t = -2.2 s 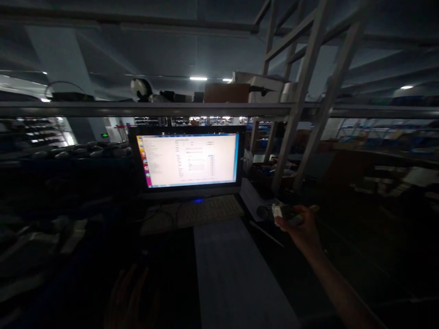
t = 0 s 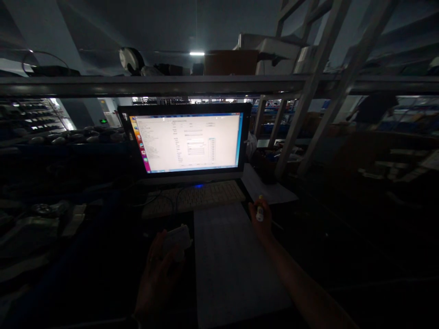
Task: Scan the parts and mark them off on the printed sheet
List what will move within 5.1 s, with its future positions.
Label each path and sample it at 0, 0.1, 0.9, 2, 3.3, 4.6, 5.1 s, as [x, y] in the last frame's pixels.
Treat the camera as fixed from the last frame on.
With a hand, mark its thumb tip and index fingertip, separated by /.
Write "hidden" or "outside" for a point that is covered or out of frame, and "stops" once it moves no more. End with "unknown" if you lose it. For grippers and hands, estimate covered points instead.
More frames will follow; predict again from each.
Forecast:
left hand: [177, 256]/[178, 247] [177, 256]/[179, 247] [177, 256]/[178, 247] [178, 255]/[179, 246] [178, 256]/[178, 246] [173, 255]/[171, 242] unknown

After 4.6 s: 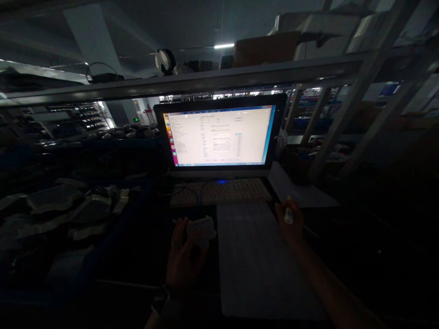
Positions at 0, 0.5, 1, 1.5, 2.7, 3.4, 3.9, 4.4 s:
white marker with yellow cap: [289, 212] [289, 212] [289, 212] [288, 214] [353, 232] [361, 234] stops
blue cable with connector: [185, 189] [185, 189] [185, 187] [166, 181] [196, 187] stops
right hand: [276, 203]/[283, 208] [277, 203]/[283, 208] [276, 202]/[284, 209] [277, 203]/[283, 208] [334, 231]/[335, 222] [340, 231]/[342, 221] stops

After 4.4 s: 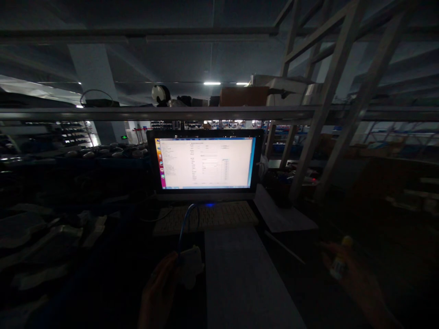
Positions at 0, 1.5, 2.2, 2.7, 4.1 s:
blue cable with connector: [185, 214] [130, 220] stops
left hand: [175, 272]/[178, 258] [159, 257]/[149, 256] stops

